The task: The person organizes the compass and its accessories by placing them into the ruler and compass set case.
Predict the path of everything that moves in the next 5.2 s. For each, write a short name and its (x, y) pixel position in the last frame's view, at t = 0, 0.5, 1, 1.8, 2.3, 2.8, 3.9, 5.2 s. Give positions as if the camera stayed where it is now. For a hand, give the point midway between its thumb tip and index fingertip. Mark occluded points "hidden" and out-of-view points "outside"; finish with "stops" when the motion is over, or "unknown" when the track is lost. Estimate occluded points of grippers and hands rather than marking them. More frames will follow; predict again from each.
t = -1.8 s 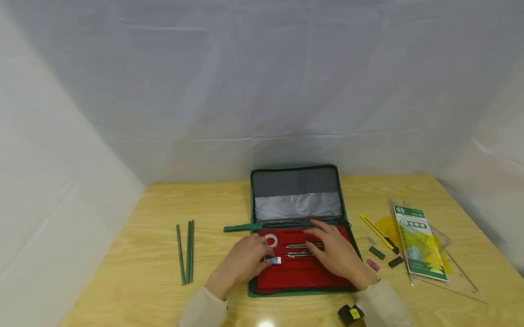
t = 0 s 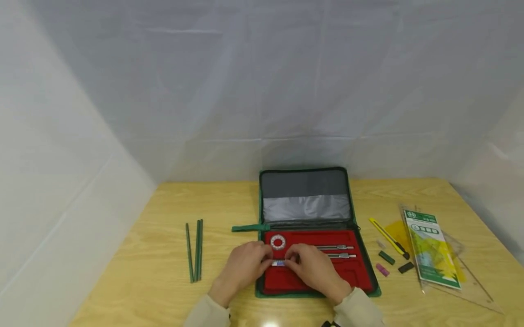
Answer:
green pencil: (189, 253) (189, 253) (189, 253) (189, 253) (189, 251) (194, 250) (192, 248) (314, 264)
left hand: (265, 258) (266, 257) (241, 245) (190, 245) (192, 251) (191, 248) (192, 244) (299, 262)
right hand: (278, 257) (278, 258) (264, 255) (245, 260) (243, 262) (246, 264) (255, 255) (335, 246)

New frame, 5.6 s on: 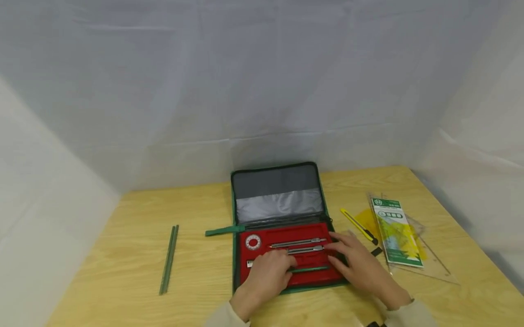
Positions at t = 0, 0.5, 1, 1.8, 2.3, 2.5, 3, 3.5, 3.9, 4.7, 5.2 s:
green pencil: (167, 260) (167, 260) (167, 260) (167, 260) (167, 260) (167, 260) (167, 260) (162, 259) (155, 261) (143, 262) (135, 255)
left hand: (285, 268) (285, 268) (264, 269) (251, 270) (209, 253) (191, 256) (159, 258) (161, 253) (157, 253) (142, 258) (139, 254)
right hand: (317, 250) (315, 266) (315, 263) (314, 263) (306, 250) (299, 248) (285, 249) (286, 251) (288, 251) (291, 254) (293, 250)

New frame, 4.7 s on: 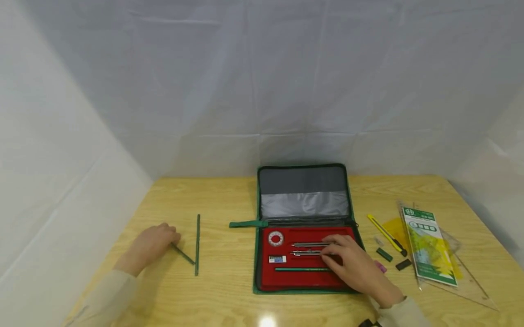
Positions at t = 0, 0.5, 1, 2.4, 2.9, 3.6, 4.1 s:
green pencil: (176, 248) (170, 240) (225, 234) (324, 268) (322, 273) (314, 273) (314, 271)
left hand: (170, 242) (168, 239) (213, 233) (302, 264) (303, 269) (277, 270) (275, 267)
right hand: (312, 255) (315, 251) (320, 251) (334, 269) stops

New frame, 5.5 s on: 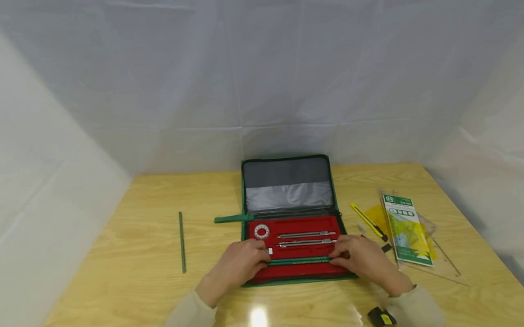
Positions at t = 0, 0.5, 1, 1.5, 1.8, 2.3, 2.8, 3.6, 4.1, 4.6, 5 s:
green pencil: (182, 243) (182, 243) (182, 243) (182, 243) (182, 243) (177, 242) (179, 236) (185, 225) (207, 223) (238, 221) (261, 226)
left hand: (261, 262) (244, 252) (219, 246) (187, 243) (173, 241) (176, 234) (172, 235) (176, 230) (200, 227) (234, 227) (256, 228)
right hand: (320, 258) (317, 245) (301, 239) (281, 241) (275, 244) (275, 245) (277, 246) (288, 245) (293, 244) (294, 245) (289, 244)

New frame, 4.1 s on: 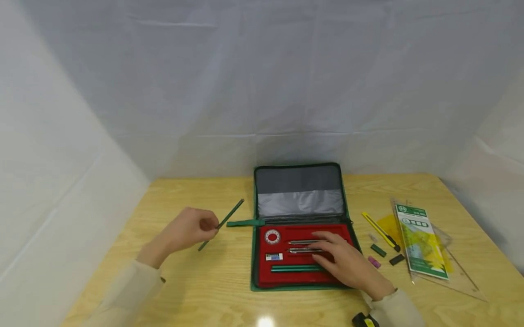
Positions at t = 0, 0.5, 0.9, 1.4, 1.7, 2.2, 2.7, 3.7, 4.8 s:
green pencil: (221, 224) (250, 223) (272, 229) (286, 227) (289, 236) (298, 240) (309, 266) (307, 272) (308, 272)
left hand: (213, 229) (246, 230) (266, 232) (284, 235) (287, 237) (261, 228) (274, 261) (271, 271) (273, 266)
right hand: (303, 250) (304, 251) (299, 250) (294, 253) (297, 255) (321, 254) (331, 269) (329, 271) (329, 265)

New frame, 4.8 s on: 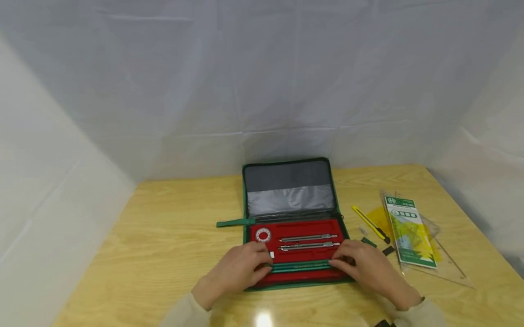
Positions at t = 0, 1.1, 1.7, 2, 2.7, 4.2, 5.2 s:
small dark green lead case: (369, 243) (369, 243) (369, 243) (369, 243) (369, 243) (353, 238) (299, 252)
left hand: (265, 266) (260, 239) (271, 238) (282, 239) (283, 239) (270, 241) (254, 246)
right hand: (321, 261) (349, 241) (363, 240) (369, 242) (365, 244) (346, 239) (294, 252)

